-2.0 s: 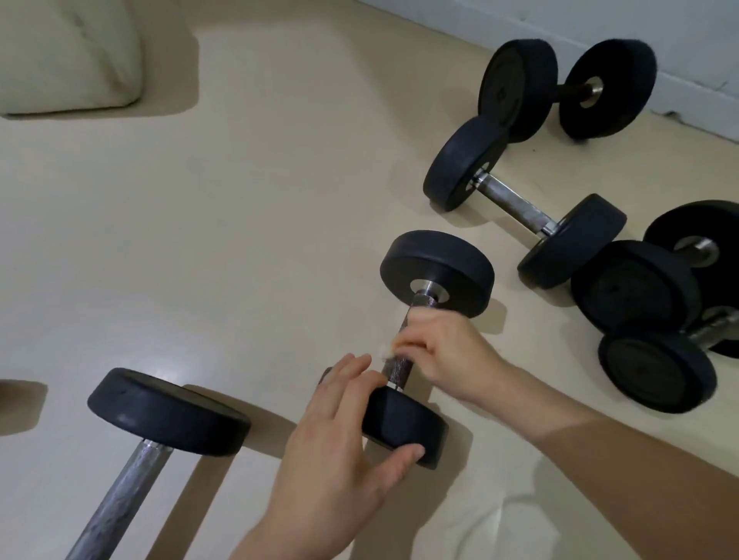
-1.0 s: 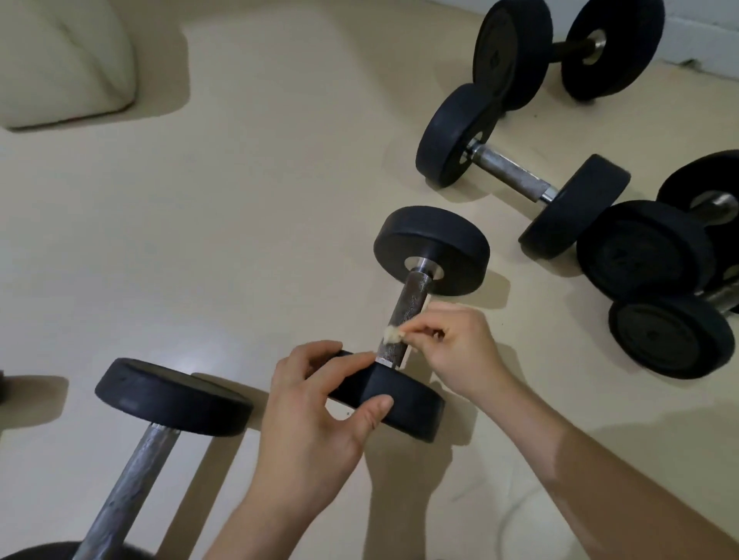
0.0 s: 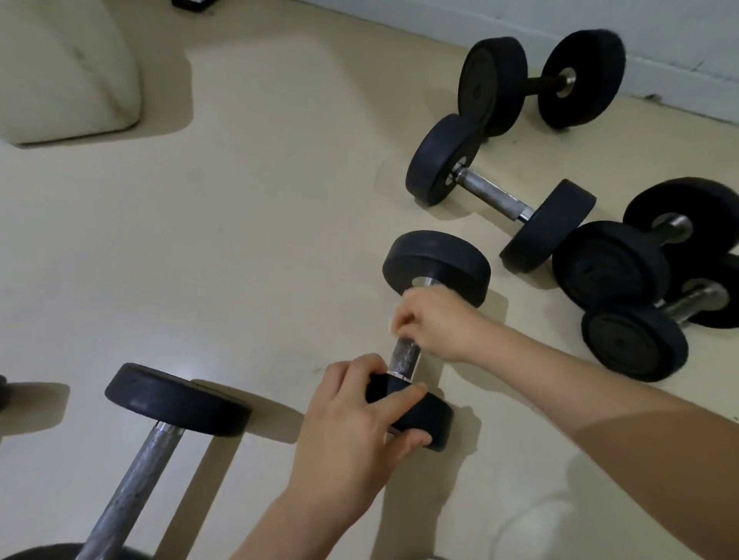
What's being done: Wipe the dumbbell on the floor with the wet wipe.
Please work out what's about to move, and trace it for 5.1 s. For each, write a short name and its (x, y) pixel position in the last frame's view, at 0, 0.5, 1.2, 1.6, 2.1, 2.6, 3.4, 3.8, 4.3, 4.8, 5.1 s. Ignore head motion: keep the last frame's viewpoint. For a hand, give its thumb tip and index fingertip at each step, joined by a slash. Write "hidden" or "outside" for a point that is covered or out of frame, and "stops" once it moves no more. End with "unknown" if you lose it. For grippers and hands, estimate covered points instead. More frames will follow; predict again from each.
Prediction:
stained white wet wipe: (393, 331) (388, 343) (381, 361) (361, 350) (358, 313) (363, 272) (238, 182) (260, 173) (402, 168) outside outside
black dumbbell with metal handle: (412, 335) (423, 334) (407, 322) (387, 313) (370, 314) (351, 313) (345, 305) stops
left hand: (423, 432)/(418, 385) (442, 453)/(444, 404) (390, 426)/(393, 377) (341, 379)/(347, 355) (334, 361)/(320, 347) (300, 331)/(302, 317) (198, 156)/(173, 158) (247, 118)/(243, 158) (360, 210)/(369, 204) (672, 261)/(660, 289) outside
right hand: (400, 327)/(394, 336) (401, 354)/(396, 362) (393, 360)/(388, 360) (373, 358)/(369, 357) (375, 311)/(367, 312) (369, 279)/(359, 275) (258, 175)/(259, 145) (257, 191)/(249, 183) (445, 162)/(425, 163) outside outside

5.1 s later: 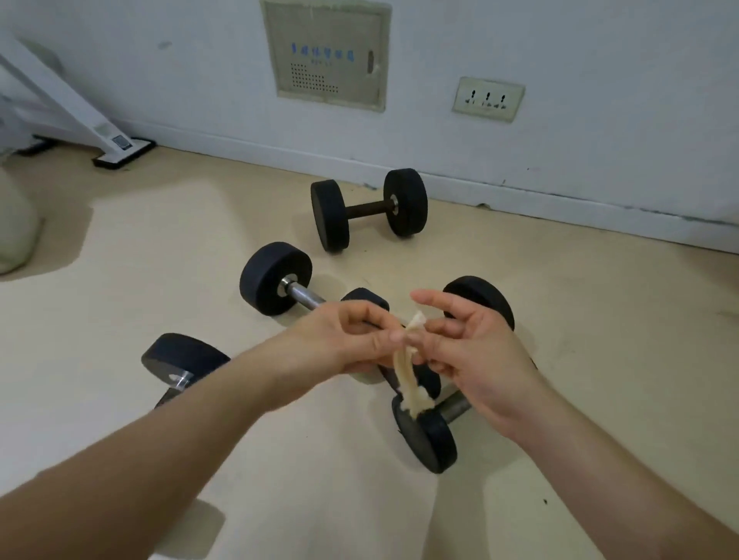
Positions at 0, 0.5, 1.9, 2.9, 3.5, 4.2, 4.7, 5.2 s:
stained white wet wipe: (408, 364) (441, 380) (468, 418) (507, 426) (513, 425) (494, 446) (491, 485) (499, 497)
small black dumbbell with rusty handle: (455, 405) (455, 405) (455, 405) (495, 446) (502, 453) (502, 486) (495, 479) (501, 475)
left hand: (398, 349)/(397, 340) (432, 348)/(442, 357) (465, 405)/(473, 427) (507, 523)/(487, 447) (488, 507)/(494, 473) (479, 552)/(492, 526) (517, 557)/(507, 537) (519, 557)/(519, 524)
right hand: (403, 339)/(404, 295) (453, 353)/(432, 353) (480, 400)/(465, 399) (520, 450)/(499, 431) (526, 437)/(509, 420) (498, 458)/(491, 450) (501, 495)/(492, 483) (502, 495)/(500, 487)

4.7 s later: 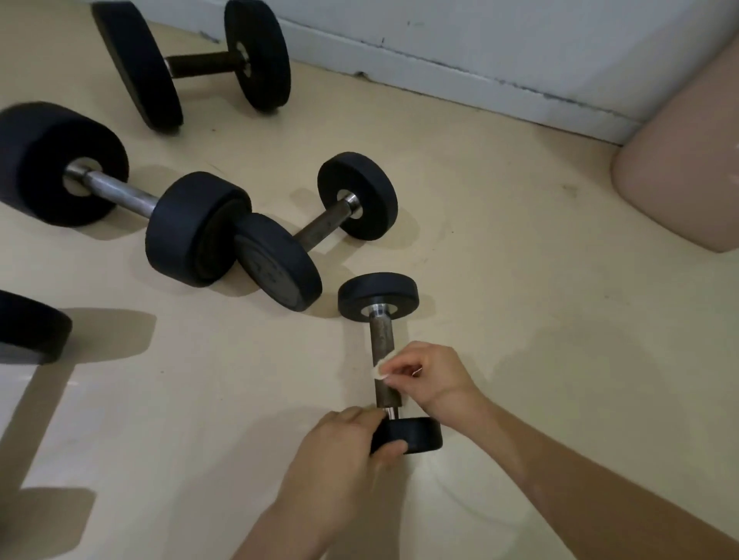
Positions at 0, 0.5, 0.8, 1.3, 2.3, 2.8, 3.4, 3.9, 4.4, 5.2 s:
stained white wet wipe: (381, 369) (389, 379) (386, 388) (390, 361) (400, 343) (405, 357) (418, 376) (417, 380) (428, 370) (437, 379)
small black dumbbell with rusty handle: (385, 364) (398, 356) (398, 355) (389, 362) (409, 364) (420, 366) (430, 358) (430, 358) (430, 358) (457, 356)
left hand: (405, 430)/(396, 413) (407, 428)/(407, 398) (420, 423)/(404, 400) (412, 431)/(395, 424) (428, 463)/(440, 421) (437, 461)/(450, 422) (442, 403)/(446, 393) (408, 372)/(412, 367) (424, 368)/(431, 369) (466, 467)/(476, 406)
right hand: (390, 376)/(381, 368) (391, 376)/(389, 369) (387, 383)/(392, 380) (393, 361)/(390, 363) (405, 344)/(401, 345) (407, 356)/(402, 355) (418, 371)/(404, 361) (424, 379)/(421, 372) (430, 360)/(418, 359) (446, 368)/(439, 373)

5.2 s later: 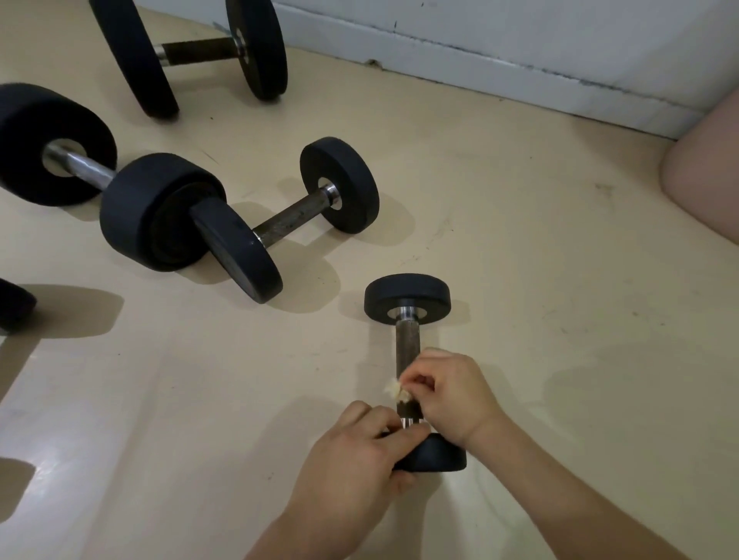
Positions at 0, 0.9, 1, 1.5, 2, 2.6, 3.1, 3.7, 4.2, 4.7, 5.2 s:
stained white wet wipe: (397, 390) (407, 376) (406, 383) (418, 359) (425, 356) (401, 374) (420, 377) (428, 379) (443, 386) (427, 427) (468, 427)
small black dumbbell with rusty handle: (408, 367) (420, 371) (421, 370) (441, 378) (420, 385) (423, 387) (440, 396) (451, 406) (453, 417) (471, 444) (489, 467)
left hand: (411, 496)/(430, 427) (413, 484)/(437, 426) (414, 481)/(438, 428) (425, 469)/(450, 425) (364, 420)/(397, 420) (398, 452)/(369, 350) (412, 458)/(392, 394) (421, 471)/(388, 430) (409, 490)/(403, 453) (424, 499)/(447, 480) (442, 538)/(466, 512)
right hand: (411, 380)/(400, 385) (416, 362)/(404, 360) (408, 383)/(402, 373) (430, 363)/(425, 366) (435, 361)/(431, 360) (411, 379)/(406, 380) (431, 385)/(431, 395) (442, 392)/(438, 398) (451, 396)/(446, 401) (441, 438)/(435, 443) (490, 448)/(484, 453)

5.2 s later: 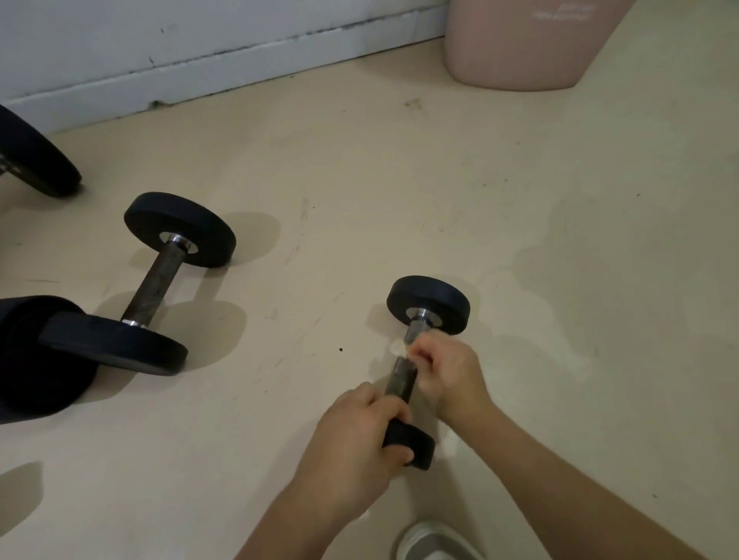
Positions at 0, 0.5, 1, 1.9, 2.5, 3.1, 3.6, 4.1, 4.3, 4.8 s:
stained white wet wipe: (401, 349) (421, 395) (296, 272) outside (69, 332) (155, 295) (181, 317) (211, 279) (214, 280) (216, 284)
small black dumbbell with rusty handle: (406, 365) (441, 380) (352, 280) stops
medium black dumbbell with rusty handle: (154, 285) (154, 285) (154, 285) (154, 285) (154, 285) (158, 284) (196, 289) (213, 301) (226, 305) (225, 303)
left hand: (412, 438)/(418, 408) (450, 456)/(444, 432) (291, 261)/(300, 267) outside (37, 330)/(60, 322) (103, 331)/(72, 292) (157, 340)/(126, 301) (209, 356)/(169, 307) (223, 391)/(191, 341) (198, 362)/(184, 334)
right hand: (425, 352)/(421, 358) (428, 391)/(424, 395) (292, 263)/(289, 271) (4, 229)/outside (69, 325)/(70, 326) (151, 288)/(134, 272) (182, 310)/(170, 301) (225, 286)/(219, 278) (237, 292)/(226, 275) (240, 293)/(224, 278)

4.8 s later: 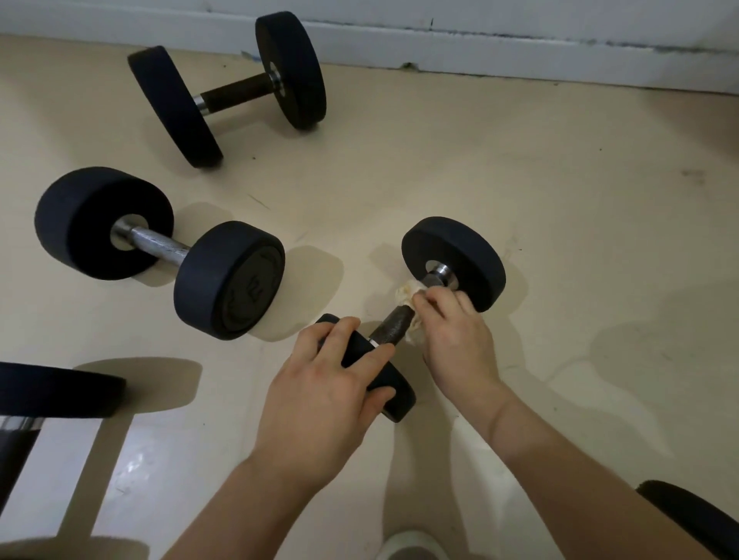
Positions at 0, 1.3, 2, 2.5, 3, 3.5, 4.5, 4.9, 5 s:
stained white wet wipe: (409, 300) (450, 310) (448, 356) (473, 339) (483, 370) (492, 401) (560, 396) (584, 411) (559, 445)
medium black dumbbell with rusty handle: (402, 318) (430, 341) (455, 360) (474, 368) (488, 384) (505, 402) (550, 435) (572, 453) (571, 453)
left hand: (380, 394)/(376, 354) (432, 422)/(395, 342) (461, 463)/(461, 380) (468, 482)/(464, 431) (495, 492)/(500, 455) (532, 520)/(490, 428) outside/(566, 526) outside outside
right hand: (428, 322)/(419, 298) (453, 335)/(445, 320) (459, 377)/(447, 365) (480, 360)/(470, 353) (499, 386)/(486, 377) (507, 417)/(497, 404) (580, 436)/(555, 414) (623, 448)/(590, 413) (585, 472)/(563, 458)

